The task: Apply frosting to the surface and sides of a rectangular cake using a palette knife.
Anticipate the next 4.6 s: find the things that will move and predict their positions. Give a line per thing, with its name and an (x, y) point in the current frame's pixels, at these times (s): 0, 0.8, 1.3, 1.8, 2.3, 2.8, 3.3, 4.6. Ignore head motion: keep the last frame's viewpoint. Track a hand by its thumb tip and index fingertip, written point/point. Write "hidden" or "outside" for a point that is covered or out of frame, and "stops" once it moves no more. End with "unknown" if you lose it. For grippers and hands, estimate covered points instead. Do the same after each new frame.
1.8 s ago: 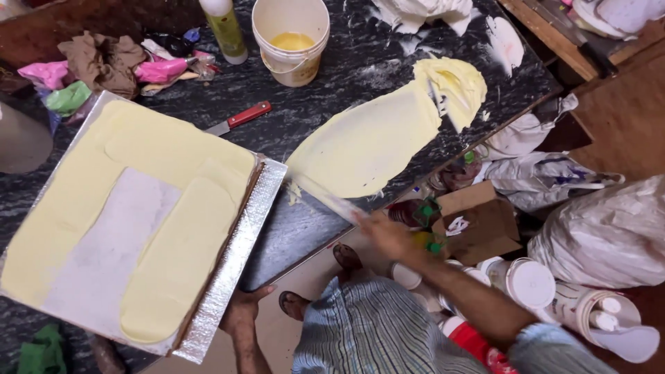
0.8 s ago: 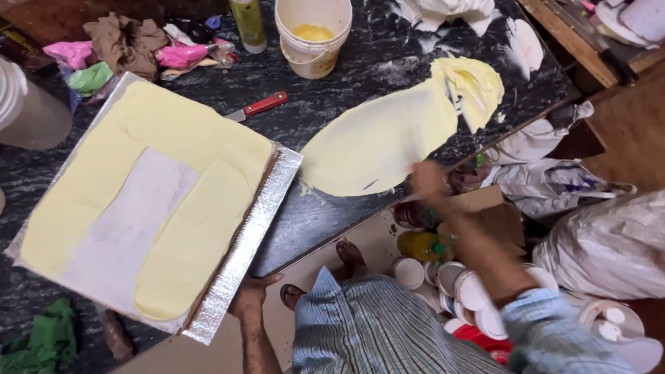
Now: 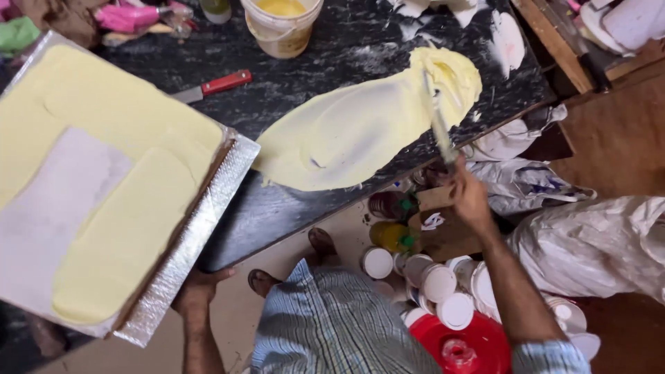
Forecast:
rectangular frosted cake on foil board: (99, 187) (109, 189) (86, 200) (113, 191) (99, 199) (87, 213) (81, 214) (121, 206)
blue-handled palette knife: (443, 135) (353, 190) (341, 173) (415, 143) (344, 186) (159, 136) (144, 140) (446, 87)
left hand: (235, 272)/(189, 254) (202, 328)/(176, 298) (166, 324)/(141, 307) (172, 317)/(147, 300) (178, 337)/(144, 308) (170, 347)/(133, 304) (183, 336)/(149, 293) (116, 297)/(145, 254)
right hand: (459, 176)/(456, 156) (370, 210)/(366, 200) (353, 207)/(350, 192) (442, 177)/(435, 159) (364, 216)/(360, 192) (228, 166)/(202, 146) (236, 182)/(204, 156) (452, 112)/(455, 94)

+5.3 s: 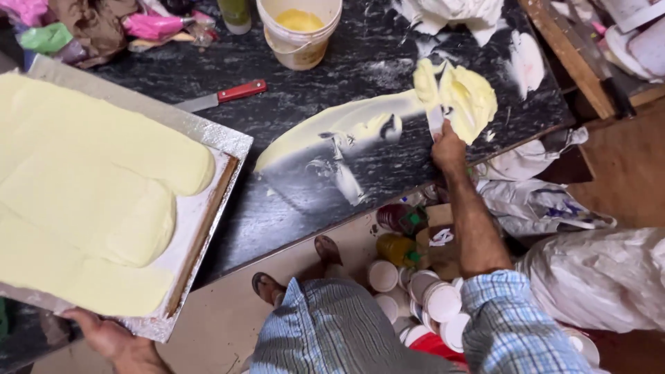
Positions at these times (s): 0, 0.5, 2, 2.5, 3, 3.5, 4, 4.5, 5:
rectangular frosted cake on foil board: (99, 197) (82, 175) (81, 181) (77, 182) (80, 175) (77, 186) (73, 188) (76, 189) (78, 192)
blue-handled palette knife: (434, 114) (375, 184) (378, 161) (350, 202) (397, 152) (425, 142) (354, 177) (322, 201) (431, 150)
left hand: (66, 310)/(88, 274) (56, 298)/(80, 263) (59, 287)/(75, 267) (59, 289)/(77, 264) (72, 280)/(87, 264) (60, 291)/(78, 270) (62, 293)/(79, 271) (64, 295)/(81, 272) (48, 302)/(69, 273)
right hand: (438, 132)/(448, 114) (390, 199)/(388, 181) (379, 177)/(380, 180) (363, 224)/(374, 218) (413, 182)/(408, 162) (410, 175)/(406, 162) (355, 195)/(358, 196) (339, 221)/(321, 199) (437, 183)/(439, 164)

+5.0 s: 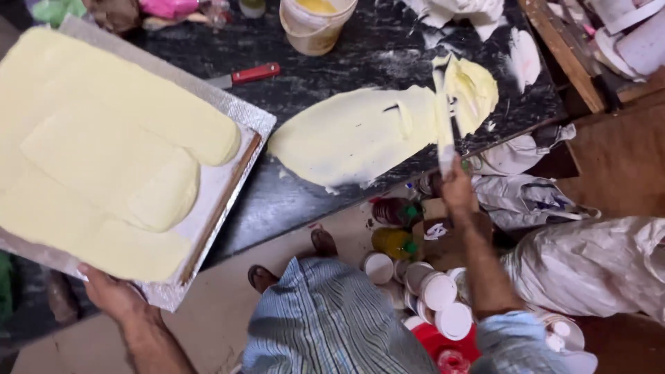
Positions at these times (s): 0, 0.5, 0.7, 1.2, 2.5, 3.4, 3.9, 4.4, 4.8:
rectangular frosted cake on foil board: (109, 158) (122, 154) (127, 150) (129, 144) (124, 161) (132, 173) (126, 180) (105, 182) (120, 198)
blue-handled palette knife: (446, 137) (329, 200) (400, 131) (376, 165) (271, 145) (240, 142) (246, 196) (260, 139) (182, 228)
left hand: (80, 264)/(96, 238) (101, 253)/(118, 232) (100, 254)/(115, 236) (108, 248)/(118, 233) (89, 251)/(101, 227) (100, 253)/(112, 229) (131, 257)/(141, 232) (139, 347)/(110, 296) (191, 326)/(155, 276)
right hand: (450, 169)/(454, 151) (348, 225)/(344, 209) (396, 182)/(396, 157) (387, 193)/(382, 190) (320, 186)/(305, 166) (291, 182)/(274, 163) (300, 212)/(272, 208) (308, 182)/(295, 161) (248, 256)/(225, 236)

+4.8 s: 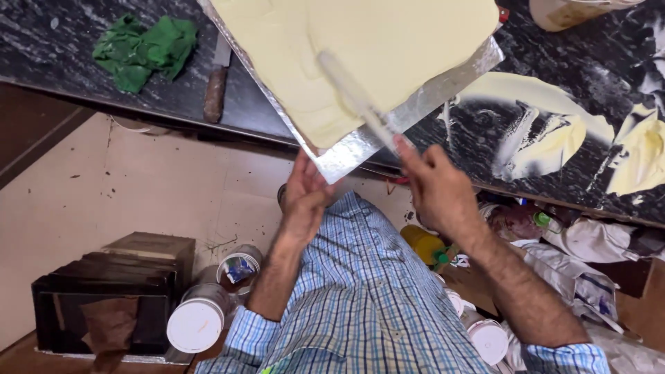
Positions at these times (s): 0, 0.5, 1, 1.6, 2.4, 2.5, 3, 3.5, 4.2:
rectangular frosted cake on foil board: (348, 52) (355, 56) (368, 56) (378, 26) (372, 21) (368, 20) (368, 31) (366, 35) (362, 35)
blue-handled palette knife: (369, 112) (498, 90) (410, 108) (567, 68) (332, 94) (369, 71) (458, 50) (423, 115) (439, 105)
left hand: (326, 197)/(315, 138) (310, 189)/(289, 134) (321, 204)/(318, 150) (312, 161)/(295, 125) (327, 195)/(327, 137) (332, 195)/(330, 142) (342, 197)/(340, 141) (369, 186)/(366, 148) (290, 158)/(305, 134)
right hand: (406, 173)/(398, 143) (496, 166)/(506, 137) (438, 173)/(435, 146) (540, 155)/(564, 119) (387, 150)/(374, 119) (410, 148)/(398, 118) (481, 122)/(483, 94) (459, 163)/(446, 139) (458, 173)/(460, 148)

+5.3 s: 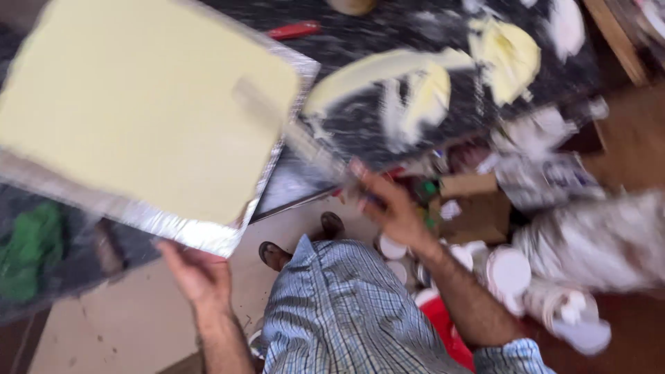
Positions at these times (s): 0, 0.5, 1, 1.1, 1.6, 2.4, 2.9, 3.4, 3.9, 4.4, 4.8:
rectangular frosted cake on foil board: (146, 109) (154, 128) (159, 141) (157, 142) (156, 117) (152, 114) (149, 112) (149, 112) (150, 113) (152, 113) (162, 115)
blue-handled palette knife: (312, 151) (535, 75) (473, 75) (454, 108) (421, 125) (398, 112) (406, 149) (465, 112) (452, 95) (392, 124) (495, 108)
right hand: (367, 198)/(362, 163) (537, 118)/(545, 93) (483, 105)/(489, 86) (471, 136)/(469, 116) (430, 160)/(411, 132) (421, 135)/(417, 138) (418, 170)/(416, 159) (445, 148)/(444, 140) (437, 138)/(437, 129) (407, 156)/(407, 153) (496, 151)/(501, 131)

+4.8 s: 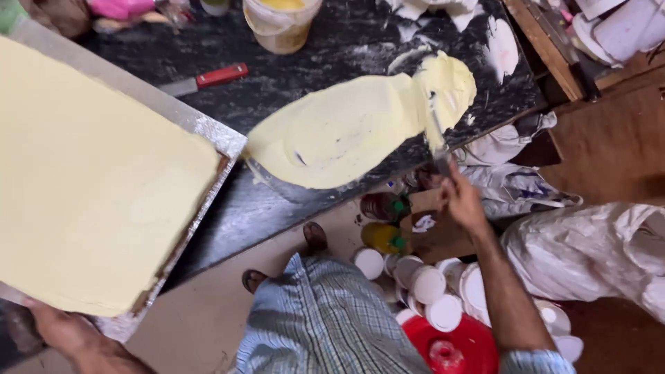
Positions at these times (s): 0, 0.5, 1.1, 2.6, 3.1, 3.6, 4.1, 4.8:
rectangular frosted cake on foil board: (78, 177) (71, 174) (74, 171) hidden (39, 164) outside outside (14, 170)
blue-handled palette knife: (436, 140) (327, 173) (357, 169) (384, 210) (162, 75) outside outside (182, 149)
left hand: (29, 301)/(44, 272) (25, 294)/(44, 269) (16, 287)/(40, 255) unknown
right hand: (441, 184)/(444, 163) (340, 203)/(347, 181) (366, 194)/(367, 174) (398, 221)/(393, 220) (225, 110)/(214, 91) outside outside (227, 180)/(189, 153)

